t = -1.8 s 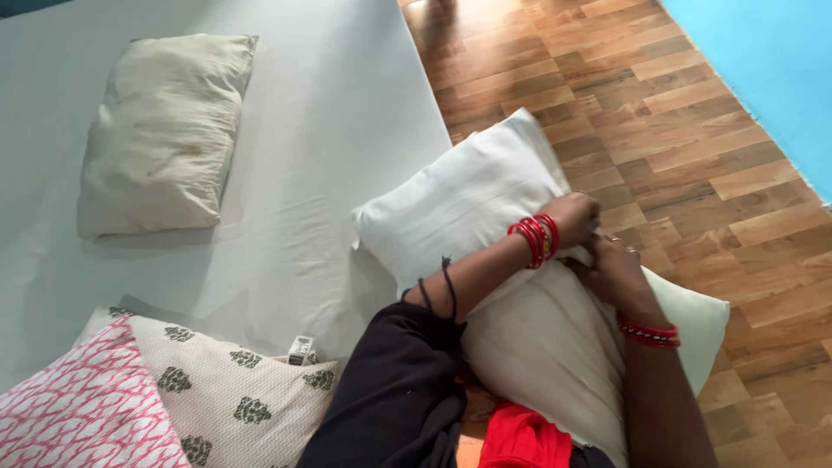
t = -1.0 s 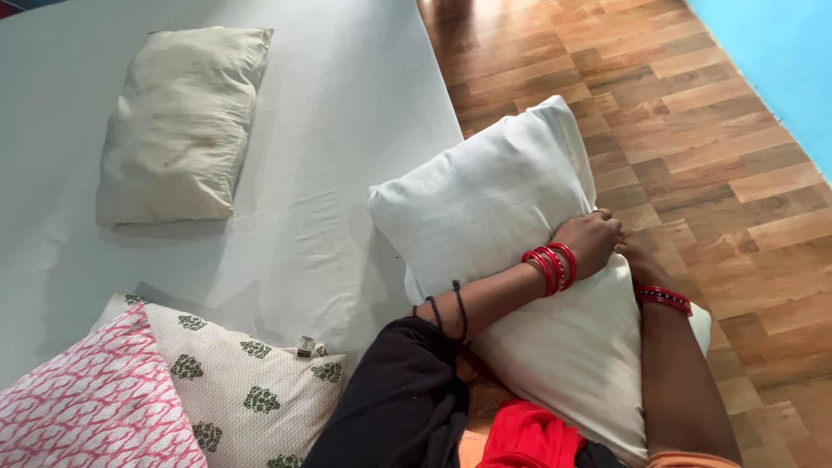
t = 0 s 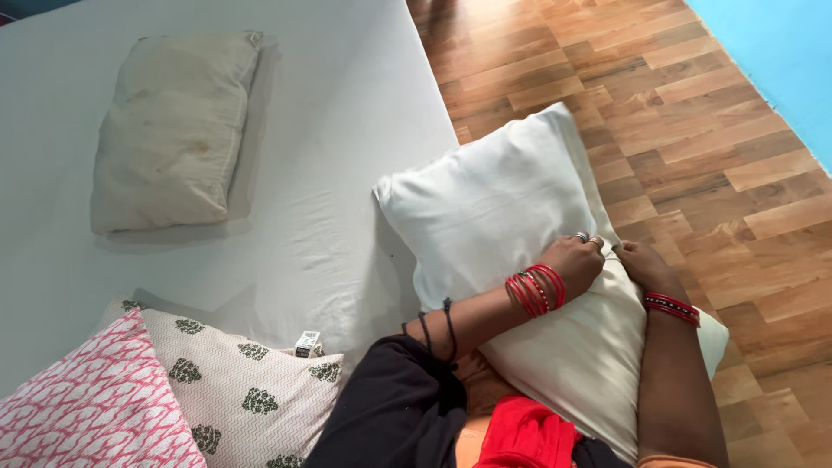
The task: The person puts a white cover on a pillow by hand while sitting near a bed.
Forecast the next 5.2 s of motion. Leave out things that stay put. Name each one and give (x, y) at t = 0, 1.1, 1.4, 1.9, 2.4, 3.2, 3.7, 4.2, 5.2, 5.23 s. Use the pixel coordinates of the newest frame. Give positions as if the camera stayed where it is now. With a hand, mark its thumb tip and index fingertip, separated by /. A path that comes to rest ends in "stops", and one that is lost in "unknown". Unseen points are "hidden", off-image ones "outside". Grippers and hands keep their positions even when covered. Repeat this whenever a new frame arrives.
cream pillow: (582, 335) (566, 312) (557, 310) (567, 313) (576, 312) (582, 317) (568, 319) (608, 346) (599, 336) (598, 334)
white pillow cover: (491, 208) (493, 204) (488, 206) (489, 203) (509, 203) (508, 217) (501, 217) (527, 228) (555, 193) (551, 197)
left hand: (587, 267)/(587, 265) (512, 281)/(503, 272) (447, 296)/(411, 261) (450, 286)/(444, 256) (502, 305)/(510, 277) (469, 332)/(473, 308) (476, 306)/(461, 284) (515, 362)/(516, 350) (506, 315)/(498, 313) (502, 311)/(495, 308)
right hand: (613, 246)/(609, 257) (600, 241)/(601, 236) (592, 242)/(587, 222) (612, 227)/(606, 224) (638, 239)/(636, 249) (629, 239)/(629, 235) (598, 243)/(587, 227) (646, 253)/(638, 260) (659, 280)/(657, 283) (653, 279)/(652, 279)

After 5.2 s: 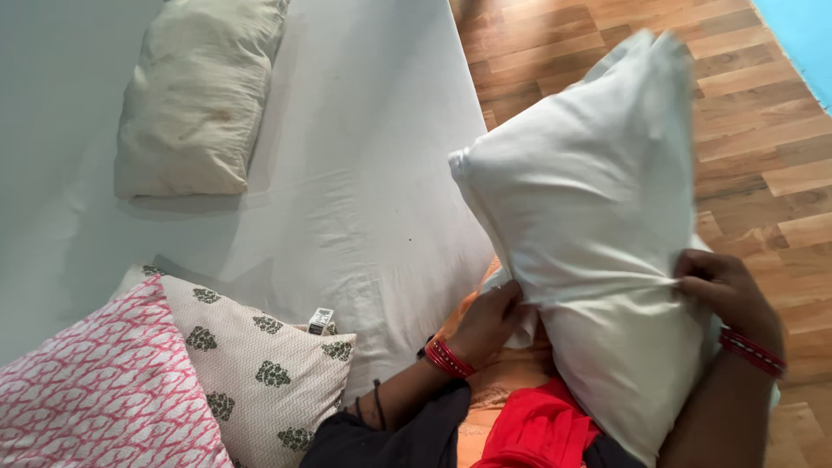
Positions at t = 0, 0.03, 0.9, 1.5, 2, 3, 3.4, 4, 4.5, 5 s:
cream pillow: (618, 341) (618, 338) (601, 329) (628, 347) (605, 322) (605, 320) (626, 338) (608, 333) (501, 250) (523, 263)
white pillow cover: (588, 189) (582, 192) (559, 204) (588, 197) (570, 202) (569, 200) (595, 181) (557, 196) (455, 114) (461, 150)
left hand: (524, 310)/(516, 307) (521, 306)/(514, 302) (512, 289)/(517, 264) (547, 332)/(553, 321) (469, 204)/(473, 215) (506, 221)/(513, 227) (534, 235)/(523, 204) (531, 277)/(533, 259) (457, 232)/(465, 229) (450, 239)/(464, 254)
right hand: (686, 289)/(684, 291) (681, 287)/(679, 287) (634, 263)/(629, 243) (693, 279)/(692, 293) (637, 260)/(645, 267) (626, 263)/(633, 266) (704, 222)/(693, 216) (655, 214)/(658, 195) (527, 161)/(547, 151) (549, 196)/(576, 202)

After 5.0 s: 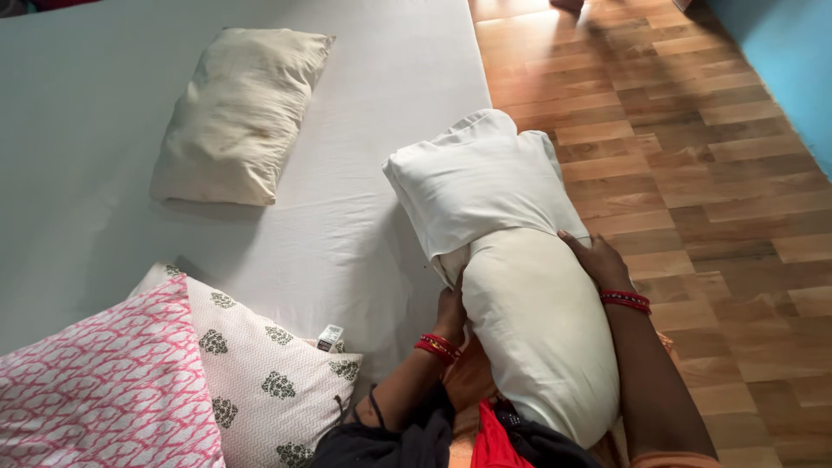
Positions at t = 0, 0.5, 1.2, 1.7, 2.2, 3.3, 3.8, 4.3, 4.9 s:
cream pillow: (533, 299) (544, 304) (540, 316) (544, 314) (542, 282) (520, 317) (512, 329) (512, 352) (516, 322)
white pillow cover: (478, 186) (517, 158) (488, 198) (490, 198) (483, 185) (468, 180) (476, 189) (502, 202) (496, 189)
left hand: (463, 269)/(475, 286) (479, 306)/(481, 285) (459, 347)/(454, 343) (445, 255)/(442, 240) (453, 239)/(452, 243) (458, 258)/(453, 258) (457, 269)/(452, 270) (456, 274)/(454, 280) (461, 265)/(452, 253)
right hand: (561, 236)/(587, 244) (597, 233)/(614, 236) (584, 270)/(621, 262) (607, 415)/(610, 317) (513, 340)/(520, 305) (506, 237)/(506, 213) (556, 236)/(555, 240) (560, 273)/(569, 279) (570, 252)/(572, 239)

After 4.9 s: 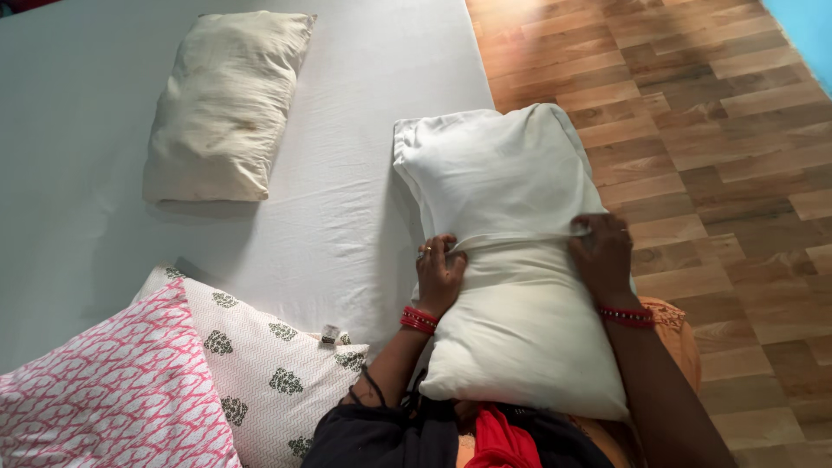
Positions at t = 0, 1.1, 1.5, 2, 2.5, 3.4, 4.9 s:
cream pillow: (523, 312) (528, 338) (527, 306) (531, 295) (542, 342) (538, 302) (538, 325)
white pillow cover: (497, 175) (507, 185) (505, 177) (507, 170) (545, 185) (516, 183) (531, 198)
left hand: (464, 256)/(454, 243) (456, 273)/(454, 270) (443, 254)/(440, 249) (435, 249)/(438, 235) (421, 278)/(424, 258) (437, 234)/(441, 223) (453, 270)/(454, 261)
right hand: (576, 238)/(578, 223) (594, 248)/(597, 254) (584, 244)/(588, 233) (603, 221)/(608, 218) (699, 255)/(689, 270) (638, 217)/(630, 222) (624, 241)/(628, 254)

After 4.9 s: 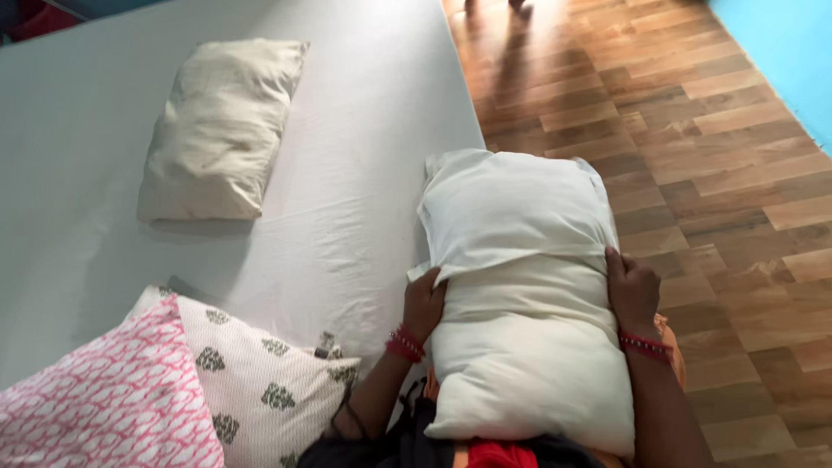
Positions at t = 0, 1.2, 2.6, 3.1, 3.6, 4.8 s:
cream pillow: (528, 331) (529, 341) (534, 309) (545, 322) (545, 332) (552, 353)
white pillow cover: (517, 208) (531, 195) (537, 187) (511, 193) (539, 190) (574, 223)
left hand: (443, 279)/(444, 271) (478, 274)/(475, 279) (512, 226)/(505, 221) (529, 252)/(508, 252) (530, 266)/(505, 264) (456, 254)/(465, 247)
right hand: (608, 247)/(613, 260) (580, 273)/(581, 276) (584, 261)/(596, 252) (605, 225)/(603, 221) (614, 259)/(611, 251) (692, 277)/(677, 278)

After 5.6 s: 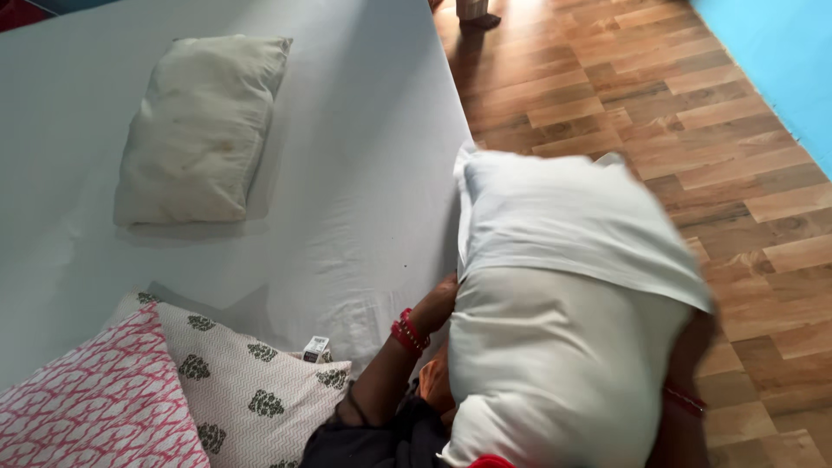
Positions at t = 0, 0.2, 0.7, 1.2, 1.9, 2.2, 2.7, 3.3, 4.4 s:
cream pillow: (559, 344) (575, 362) (564, 324) (570, 346) (592, 346) (598, 334) (578, 326) (599, 344) (564, 335)
white pillow cover: (569, 221) (620, 193) (569, 222) (573, 237) (594, 233) (601, 220) (588, 219) (602, 230) (600, 211)
left hand: (475, 282)/(481, 271) (472, 285)/(485, 274) (471, 271)/(484, 276) (471, 293)/(480, 284) (487, 298)/(481, 279) (508, 267)/(504, 230) (480, 283)/(488, 279) (490, 301)/(495, 292) (531, 224)/(534, 217)
right hand: (690, 293)/(678, 294) (723, 305)/(710, 303) (666, 305)/(652, 304) (677, 333)/(667, 321) (690, 353)/(694, 339) (685, 351)/(691, 337) (705, 348)/(707, 320) (724, 399)/(738, 366) (557, 273)/(597, 225)

